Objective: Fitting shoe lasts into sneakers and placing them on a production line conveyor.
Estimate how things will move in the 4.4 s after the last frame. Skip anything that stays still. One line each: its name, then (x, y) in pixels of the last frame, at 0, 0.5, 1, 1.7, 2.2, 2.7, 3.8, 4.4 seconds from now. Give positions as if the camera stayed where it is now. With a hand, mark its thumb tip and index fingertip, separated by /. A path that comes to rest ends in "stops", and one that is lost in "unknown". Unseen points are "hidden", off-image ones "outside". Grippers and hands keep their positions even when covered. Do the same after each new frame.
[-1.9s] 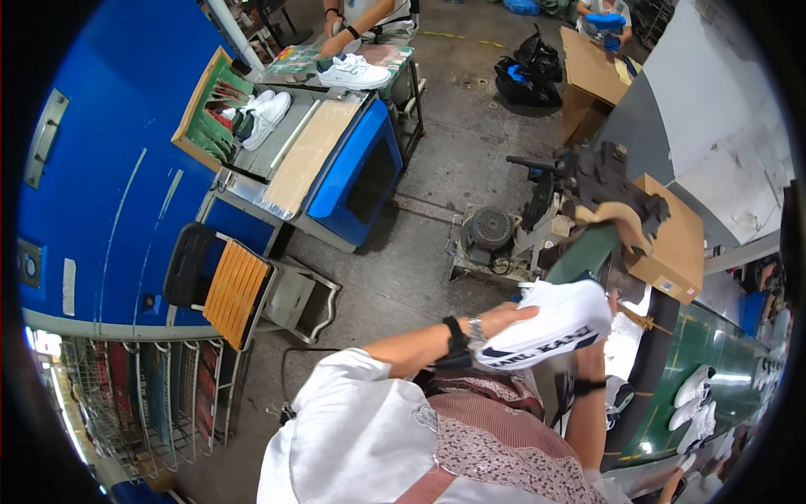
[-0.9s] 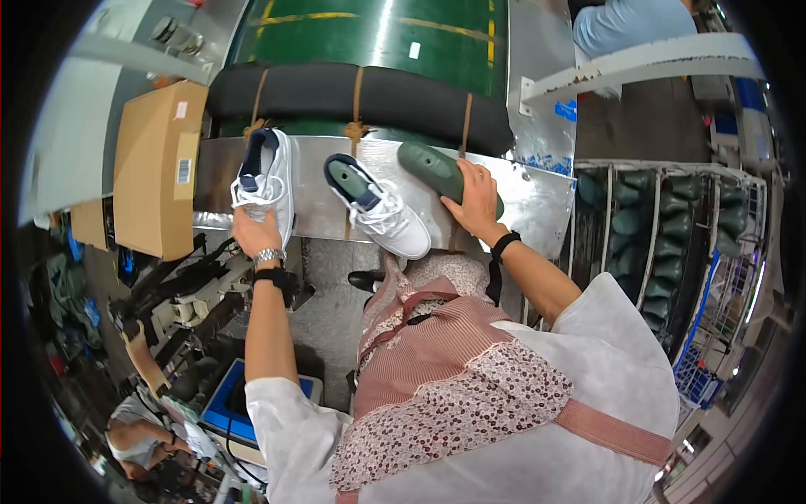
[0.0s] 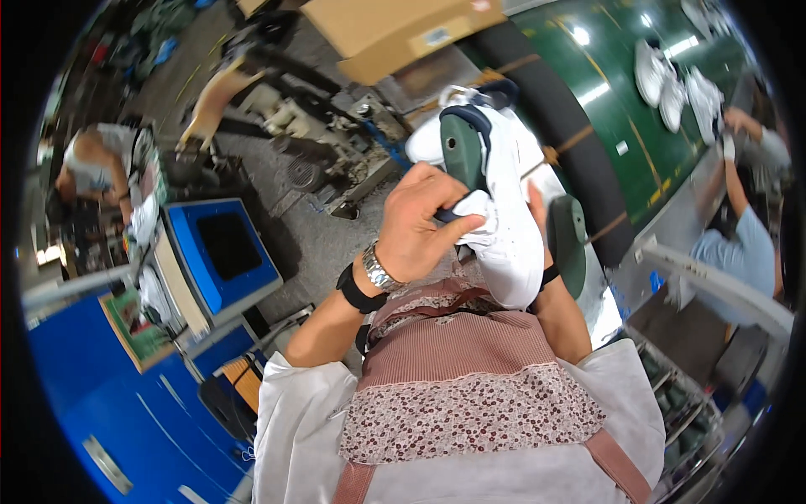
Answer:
white sneaker: (431, 132) (431, 132) (431, 132) (431, 132) (431, 132) (431, 132) (431, 132) (561, 177)
white sneaker: (501, 208) (293, 159) (295, 176) (283, 189) (311, 293) (348, 200) (499, 81) (657, 107)
green shoe last: (462, 149) hidden hidden hidden (276, 182) (436, 177) (578, 231) (593, 242)
left hand: (470, 223)/(450, 211) (301, 168)/(304, 153) (309, 179)/(320, 162) (289, 179)/(323, 155) (302, 303)/(304, 274) (342, 222)/(315, 198) (465, 97)/(457, 87) (590, 139)/(602, 136)
right hand: (524, 180)/(476, 174) (289, 148)/(300, 83) (276, 184)/(262, 120) (283, 195)/(271, 128) (298, 149)/(280, 171) (427, 246)/(487, 174) (582, 185)/(593, 170) (617, 138)/(634, 128)

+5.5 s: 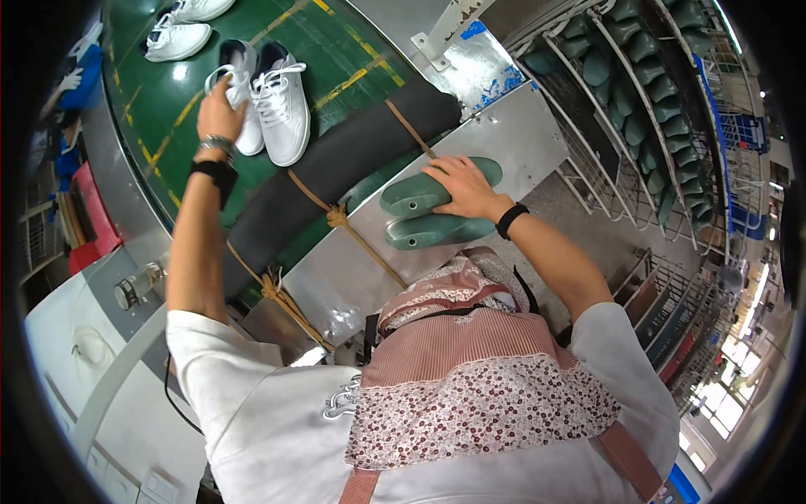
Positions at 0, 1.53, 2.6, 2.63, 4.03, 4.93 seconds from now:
white sneaker: (241, 98) (388, 53) hidden hidden hidden hidden
green shoe last: (435, 188) (593, 188) hidden hidden hidden hidden
green shoe last: (438, 229) (624, 164) hidden hidden hidden hidden
white sneaker: hidden hidden hidden hidden (457, 482) (480, 450)
white sneaker: hidden hidden hidden hidden (424, 490) (425, 325)
green shoe last: hidden hidden hidden hidden (477, 481) (486, 458)
green shoe last: hidden hidden hidden hidden (424, 492) (374, 311)
left hand: (236, 105)/(220, 85) (592, 187)/(570, 153) (578, 112)/(572, 103) (579, 116)/(573, 107) (456, 481)/(463, 481) (474, 449)/(478, 452)
right hand: (434, 209)/(421, 172) (593, 176)/(583, 180) (561, 98)/(552, 101) (559, 98)/(551, 102) (416, 481)/(401, 493) (414, 309)/(393, 282)

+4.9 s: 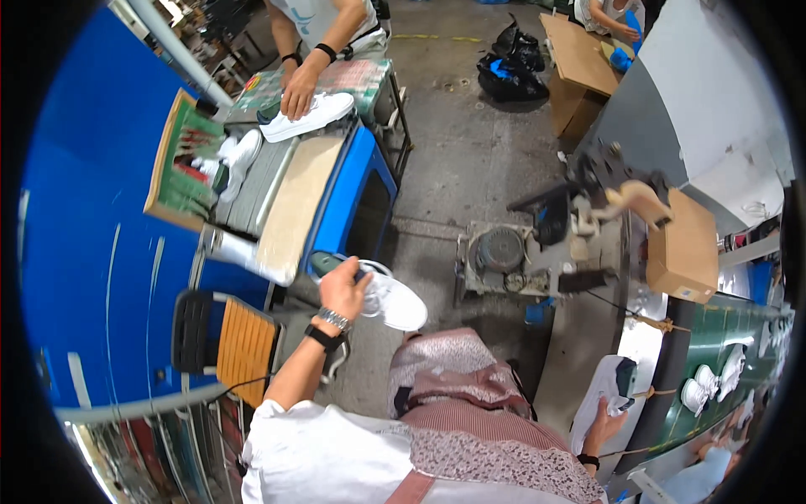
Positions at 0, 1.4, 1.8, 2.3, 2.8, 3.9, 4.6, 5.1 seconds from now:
white sneaker: (380, 295) (625, 296) (619, 299) (618, 303) (542, 356) (649, 351) stops
white sneaker: (602, 403) (630, 414) (630, 414) (630, 414) (630, 414) (635, 418) (648, 420) (619, 308)
green shoe last: (327, 265) hidden hidden hidden (601, 285) (608, 449) (625, 451) (625, 451)
green shoe last: (625, 375) hidden hidden (651, 385) (651, 385) (646, 385) (648, 361) hidden
left hand: (371, 274)/(358, 272) (598, 298)/(600, 283) (592, 302)/(600, 300) (583, 303)/(606, 290) (523, 338)/(537, 339) (634, 416)/(645, 398) (643, 405)/(641, 394) (589, 293)/(599, 292)
right hand: (603, 398)/(623, 400) (618, 297)/(649, 248) (612, 314)/(643, 267) (609, 327)/(648, 291) (623, 309)/(600, 296) (604, 447)/(615, 453) (662, 404)/(660, 379) (623, 300)/(658, 260)

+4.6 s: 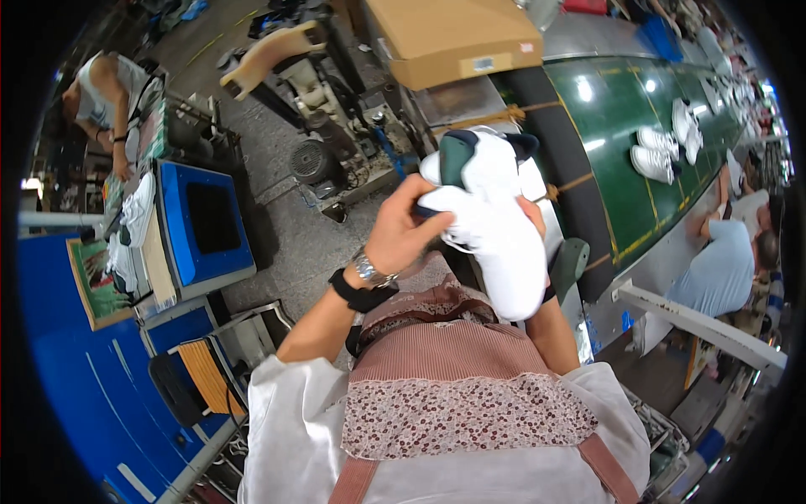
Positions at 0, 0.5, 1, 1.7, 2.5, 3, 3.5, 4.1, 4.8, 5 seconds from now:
white sneaker: (506, 142) (506, 142) (506, 142) (506, 142) (506, 142) (506, 142) (481, 162) (602, 193) (626, 189) (623, 185)
white sneaker: (494, 227) (351, 136) (335, 142) (334, 168) (331, 209) (455, 110) (455, 118) (602, 171) (625, 199) (627, 204)
green shoe last: (453, 160) hidden hidden hidden (495, 178) (556, 309) (561, 302) (576, 292) (597, 277) (603, 272)
left hand: (449, 213)/(435, 202) (336, 147)/(350, 137) (340, 172)/(372, 164) (326, 180)/(367, 167) (325, 235)/(313, 211) (429, 124)/(425, 96) (475, 131)/(466, 111) (575, 163)/(581, 158) (598, 180)/(608, 177) (601, 182)/(613, 182)
right hand: (516, 197)/(493, 170) (328, 129)/(340, 66) (323, 148)/(313, 89) (322, 174)/(331, 109) (496, 236)/(501, 191) (542, 317)/(569, 323) (554, 309)/(571, 316) (609, 216)/(637, 219) (624, 186)/(640, 193) (617, 189)/(632, 194)

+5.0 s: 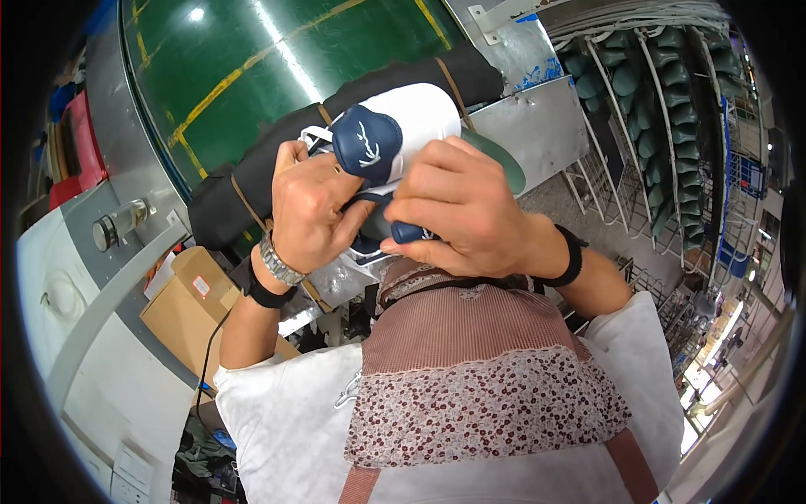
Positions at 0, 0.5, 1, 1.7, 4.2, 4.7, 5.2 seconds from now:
white sneaker: (384, 229) (443, 242) (346, 15) (373, 14) (373, 14) (373, 14) hidden
white sneaker: (390, 132) (372, 147) (294, 56) outside hidden hidden hidden
green shoe last: (496, 157) (496, 157) (496, 157) (480, 164) hidden hidden hidden
left hand: (364, 204)/(361, 188) (377, 210)/(381, 196) (281, 2)/(256, 26) (416, 146)/(405, 134) (584, 160)/(589, 145) (513, 324)/(504, 324) (430, 458)/(437, 458)
right hand: (399, 258)/(397, 206) (387, 191)/(389, 144) (456, 203)/(467, 154) (438, 186)/(429, 152) (586, 137)/(585, 132) (546, 190)/(537, 178) (408, 423)/(391, 431)

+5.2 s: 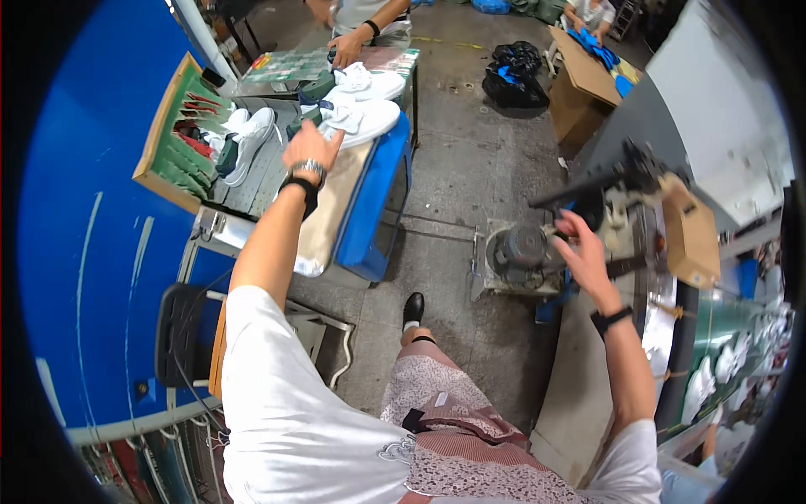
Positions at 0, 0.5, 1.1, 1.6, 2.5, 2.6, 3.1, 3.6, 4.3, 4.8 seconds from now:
white sneaker: (353, 122) (354, 117) (396, 212) (580, 338) (657, 380) (670, 370) (666, 301) stops
white sneaker: (361, 86) (350, 84) (474, 134) (658, 317) (660, 381) stops
green shoe last: (304, 123) (297, 132) (353, 164) (581, 288) (660, 323) (666, 324) (662, 253) (653, 244) hidden hidden
green shoe last: (317, 88) (321, 83) (477, 123) (665, 308) (679, 353) (679, 353) (679, 353) hidden hidden hidden
left hand: (344, 138)/(312, 140) (346, 109)/(327, 114) (384, 196)/(370, 196) (564, 340)/(573, 334) (673, 369)/(678, 369) (676, 367)/(677, 367) (638, 296)/(634, 292) (633, 293)/(637, 284) (623, 298)/(629, 303) (650, 285)/(663, 286)
right hand: (557, 245)/(563, 215) (358, 98)/(350, 68) (470, 170)/(507, 133) (648, 330)/(677, 322) (658, 337)/(641, 335) (668, 338)/(659, 341) (687, 289)/(687, 261) (674, 283)/(694, 244) (664, 286)/(681, 247) (668, 291)/(692, 257)

